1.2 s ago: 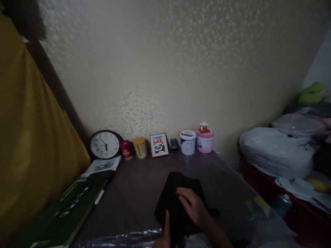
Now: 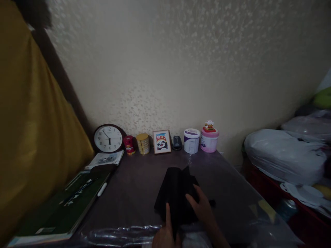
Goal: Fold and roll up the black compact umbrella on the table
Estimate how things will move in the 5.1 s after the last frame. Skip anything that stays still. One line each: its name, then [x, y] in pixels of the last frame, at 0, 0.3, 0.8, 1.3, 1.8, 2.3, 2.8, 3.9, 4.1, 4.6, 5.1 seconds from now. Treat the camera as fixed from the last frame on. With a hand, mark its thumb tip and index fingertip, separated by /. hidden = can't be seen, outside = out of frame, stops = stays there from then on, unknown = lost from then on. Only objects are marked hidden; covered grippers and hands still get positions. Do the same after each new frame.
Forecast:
left hand: [175, 235]/[166, 205] [174, 237]/[166, 207] [174, 234]/[165, 211] [173, 237]/[171, 207] [172, 237]/[167, 206] [173, 236]/[164, 207] [175, 238]/[167, 213] [174, 234]/[164, 210] [173, 237]/[165, 209] stops
right hand: [189, 194]/[189, 185] [170, 191]/[171, 179] [165, 195]/[166, 182] [160, 201]/[158, 193] [171, 193]/[166, 187] [168, 177]/[165, 172] [161, 209]/[157, 218] [201, 192]/[199, 188] [200, 190]/[195, 185] [187, 189]/[183, 184] [207, 206]/[205, 199]

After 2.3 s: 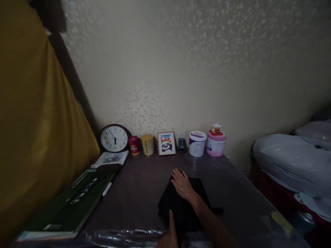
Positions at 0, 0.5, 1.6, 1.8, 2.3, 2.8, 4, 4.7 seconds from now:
left hand: [177, 243]/[168, 211] [180, 245]/[171, 218] [179, 241]/[169, 214] [178, 244]/[170, 213] [177, 244]/[172, 213] [177, 242]/[171, 213] [178, 244]/[170, 215] [180, 236]/[177, 212]
right hand: [173, 180]/[170, 175] [166, 214]/[161, 222] [207, 198]/[205, 193] [206, 196]/[201, 190] [192, 194]/[188, 188] [215, 214]/[212, 206] [172, 197]/[173, 185] [168, 200]/[165, 203]

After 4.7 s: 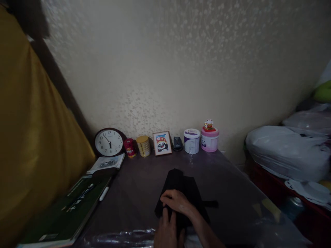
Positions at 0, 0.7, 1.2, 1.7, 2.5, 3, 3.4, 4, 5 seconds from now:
black compact umbrella: [181, 198] [178, 196] [177, 196] [178, 194] [179, 199] [180, 199] [173, 198] [171, 198] [168, 198]
right hand: [163, 198]/[161, 202] [175, 195]/[170, 193] [173, 172]/[171, 166] [179, 201]/[173, 203] [187, 188]/[183, 180] [201, 196]/[199, 192] [191, 190]/[190, 188] [187, 187]/[185, 188] [161, 183]/[161, 178]

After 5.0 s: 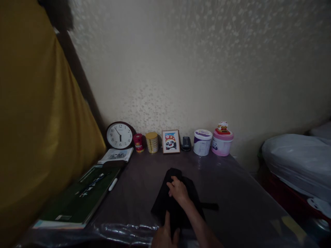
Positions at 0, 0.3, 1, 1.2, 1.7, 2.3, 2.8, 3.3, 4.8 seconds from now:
left hand: [173, 230]/[166, 212] [174, 229]/[163, 205] [171, 230]/[166, 206] [171, 228]/[165, 205] [172, 228]/[165, 209] [175, 229]/[165, 206] stops
right hand: [169, 182]/[169, 178] [168, 184]/[169, 179] [177, 183]/[172, 179] [179, 171]/[177, 166] [168, 201]/[162, 197] [196, 185]/[192, 181] [190, 187]/[188, 180] [200, 188]/[197, 189] [180, 183]/[180, 179]

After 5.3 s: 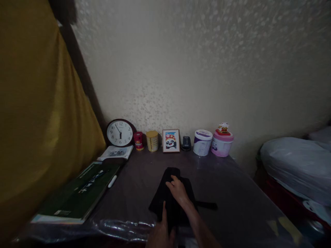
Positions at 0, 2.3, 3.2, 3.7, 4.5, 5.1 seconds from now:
black compact umbrella: [173, 197] [181, 187] [183, 196] [184, 201] stops
left hand: [170, 230]/[163, 203] [174, 205]/[164, 185] unknown
right hand: [168, 182]/[170, 176] [203, 194]/[199, 195] unknown

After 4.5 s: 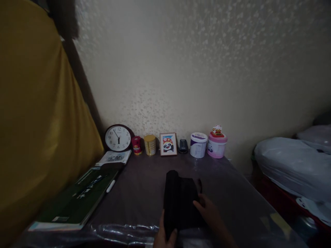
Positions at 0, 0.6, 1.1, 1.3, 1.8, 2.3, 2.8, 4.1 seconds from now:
left hand: [173, 227]/[163, 211] [172, 229]/[162, 212] [173, 232]/[162, 210] [173, 235]/[167, 209] [171, 229]/[164, 208] unknown
right hand: [195, 199]/[195, 195] [164, 191]/[164, 183] [162, 196]/[161, 188] [159, 197]/[157, 195] [168, 196]/[163, 197] [168, 175]/[165, 173] [175, 198]/[167, 201] [200, 195]/[198, 197]

